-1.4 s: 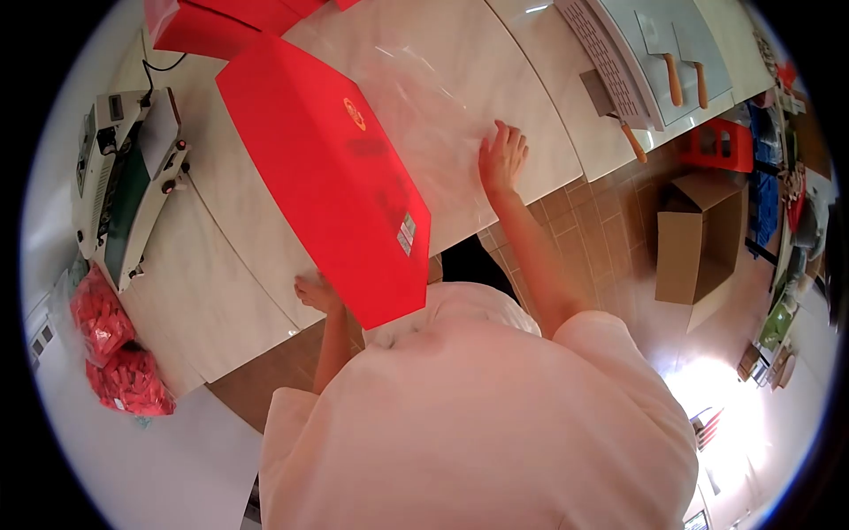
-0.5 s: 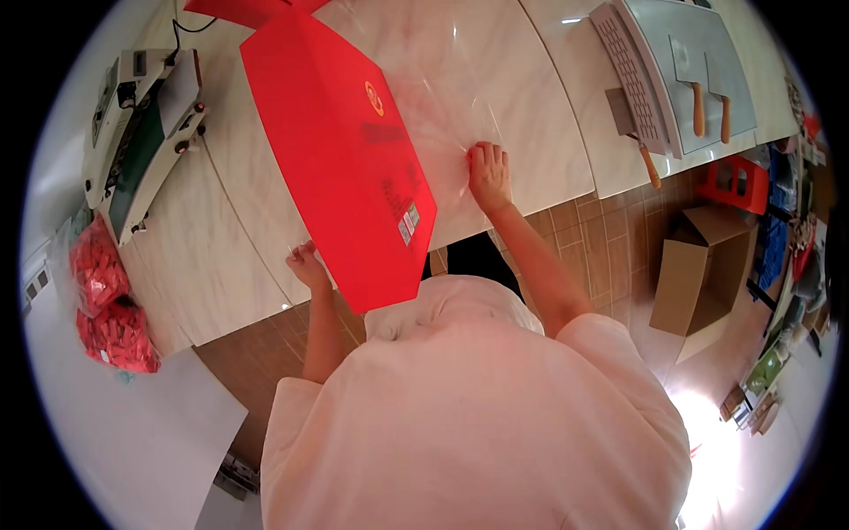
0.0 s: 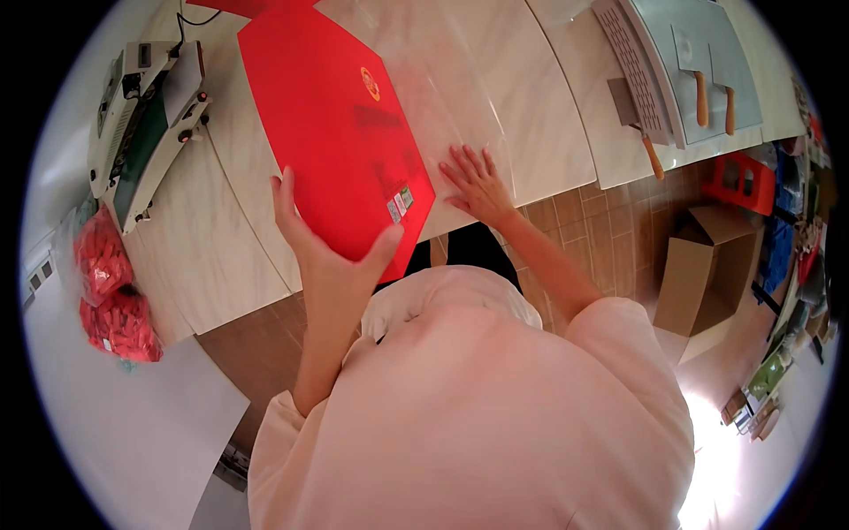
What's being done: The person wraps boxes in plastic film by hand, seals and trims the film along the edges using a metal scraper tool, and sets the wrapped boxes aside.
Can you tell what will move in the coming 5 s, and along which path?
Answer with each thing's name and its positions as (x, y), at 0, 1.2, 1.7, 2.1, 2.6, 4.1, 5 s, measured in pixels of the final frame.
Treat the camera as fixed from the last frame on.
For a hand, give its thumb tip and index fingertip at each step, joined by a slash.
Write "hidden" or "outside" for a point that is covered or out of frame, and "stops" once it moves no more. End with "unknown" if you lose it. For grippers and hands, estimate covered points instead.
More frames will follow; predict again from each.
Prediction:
red gift box: (337, 139) (359, 122) (396, 120) (398, 120) (417, 111) (412, 186) (414, 202)
clear plastic film sheet: (448, 113) (412, 101) (277, 207) (333, 176) (331, 174) (318, 252) (336, 204)
left hand: (383, 222)/(290, 170) (449, 241)/(350, 161) (321, 231)/(288, 195) (309, 231)/(275, 245) (299, 228)/(291, 229) (210, 255)/(187, 218) (286, 230)/(282, 215)
right hand: (449, 199)/(441, 163) (516, 216)/(507, 215) (413, 216)/(429, 174) (320, 252)/(331, 165) (364, 227)/(340, 150) (422, 266)/(341, 238) (427, 234)/(367, 176)

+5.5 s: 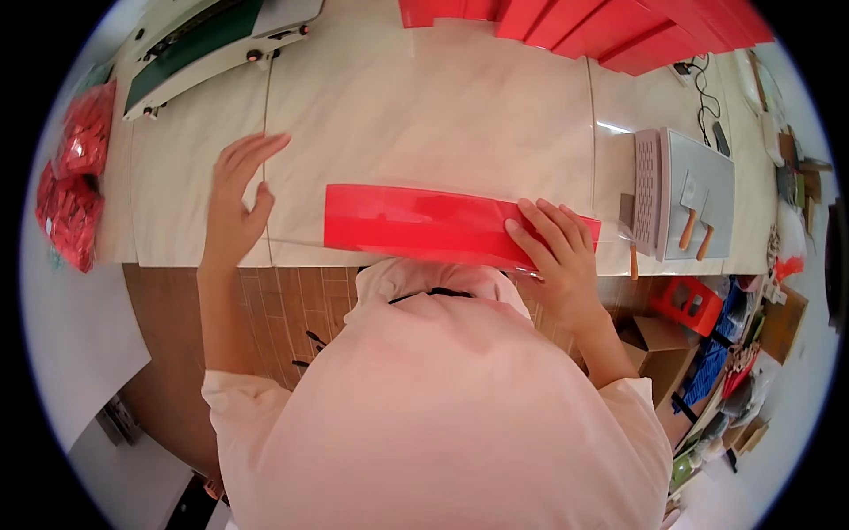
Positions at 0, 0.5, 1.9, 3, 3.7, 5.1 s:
clear plastic film sheet: (451, 219) (467, 231) (462, 222) (465, 223) (476, 233) (479, 220)
left hand: (268, 181)/(283, 141) (422, 258)/(438, 209) (447, 253)/(472, 231) (451, 264)/(470, 232) (451, 259)/(463, 224) (436, 245)/(445, 218)
right hand: (515, 267)/(510, 223) (515, 267)/(510, 227) (536, 242)/(540, 229) (548, 242)/(546, 225) (569, 279)/(571, 269) (618, 233)/(601, 234)

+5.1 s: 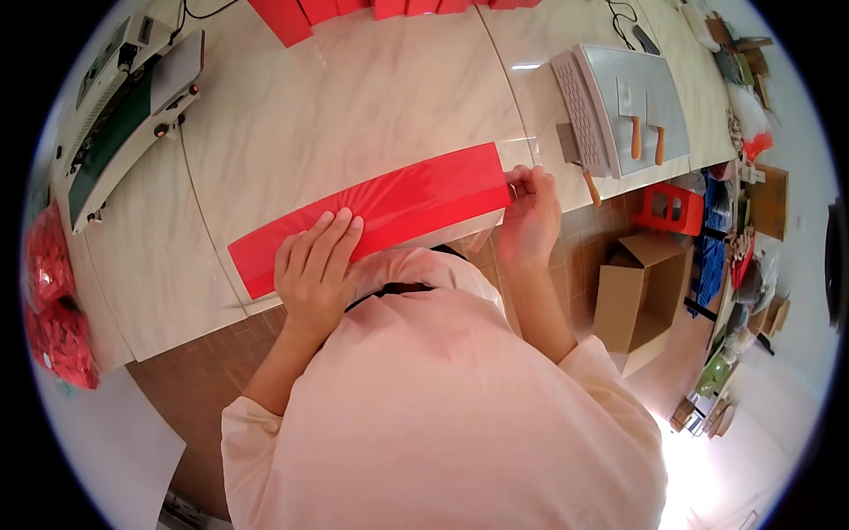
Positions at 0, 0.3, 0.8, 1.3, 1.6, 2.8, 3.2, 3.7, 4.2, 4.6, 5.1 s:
red gift box: (378, 212) (365, 217) (353, 226) (342, 234) (373, 223) (370, 189) (385, 188) (385, 184) (343, 202) (341, 203) (376, 197)
clear plastic film sheet: (387, 209) (373, 216) (365, 224) (350, 235) (381, 226) (377, 191) (391, 192) (401, 193) (344, 204) (334, 209) (365, 204)
left hand: (360, 248)/(353, 220) (358, 253)/(353, 222) (343, 258)/(345, 241) (353, 259)/(344, 240) (349, 264)/(342, 255) (354, 242)/(343, 244) (354, 236)/(333, 247) (349, 233)/(332, 232) (311, 229)/(304, 220) (220, 240)/(238, 246) (216, 254)/(225, 265)
right hand: (546, 167)/(528, 175) (514, 155)/(496, 154) (517, 175)/(511, 187) (481, 247)/(506, 208) (530, 229)/(531, 227) (406, 281)/(387, 231) (385, 253)/(375, 222) (569, 188)/(572, 184) (384, 222)/(372, 191) (386, 224)/(376, 199) (393, 227)/(390, 213)

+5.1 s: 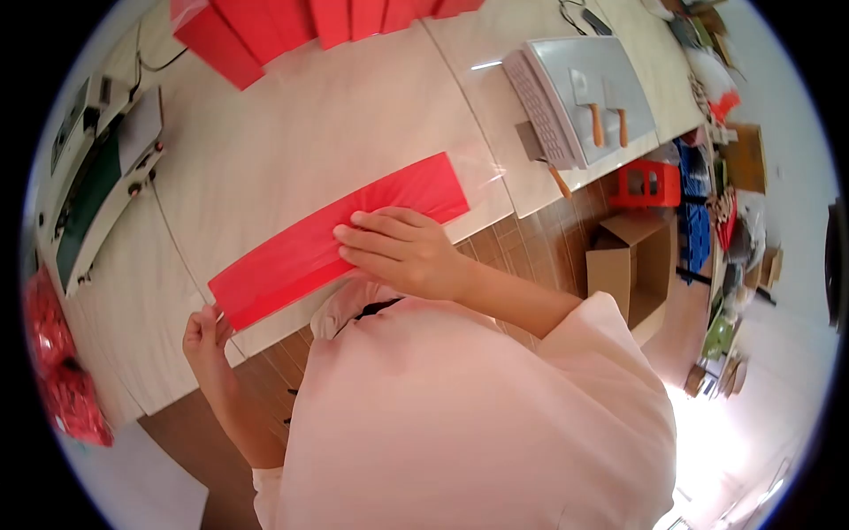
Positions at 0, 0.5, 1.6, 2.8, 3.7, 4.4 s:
red gift box: (338, 237) (317, 246) (320, 246) (316, 253) (346, 228) (325, 251)
clear plastic film sheet: (332, 242) (319, 248) (316, 250) (323, 251) (358, 236) (326, 254)
left hand: (204, 308)/(215, 317) (313, 300)/(297, 283) (177, 315)/(174, 298) (318, 301)/(313, 267) (308, 291)/(294, 301) (309, 296)/(293, 296)
right hand: (359, 263)/(353, 251) (358, 258)/(346, 245) (374, 249)/(345, 237) (371, 250)/(344, 240) (504, 213)/(508, 214) (376, 265)/(369, 253)

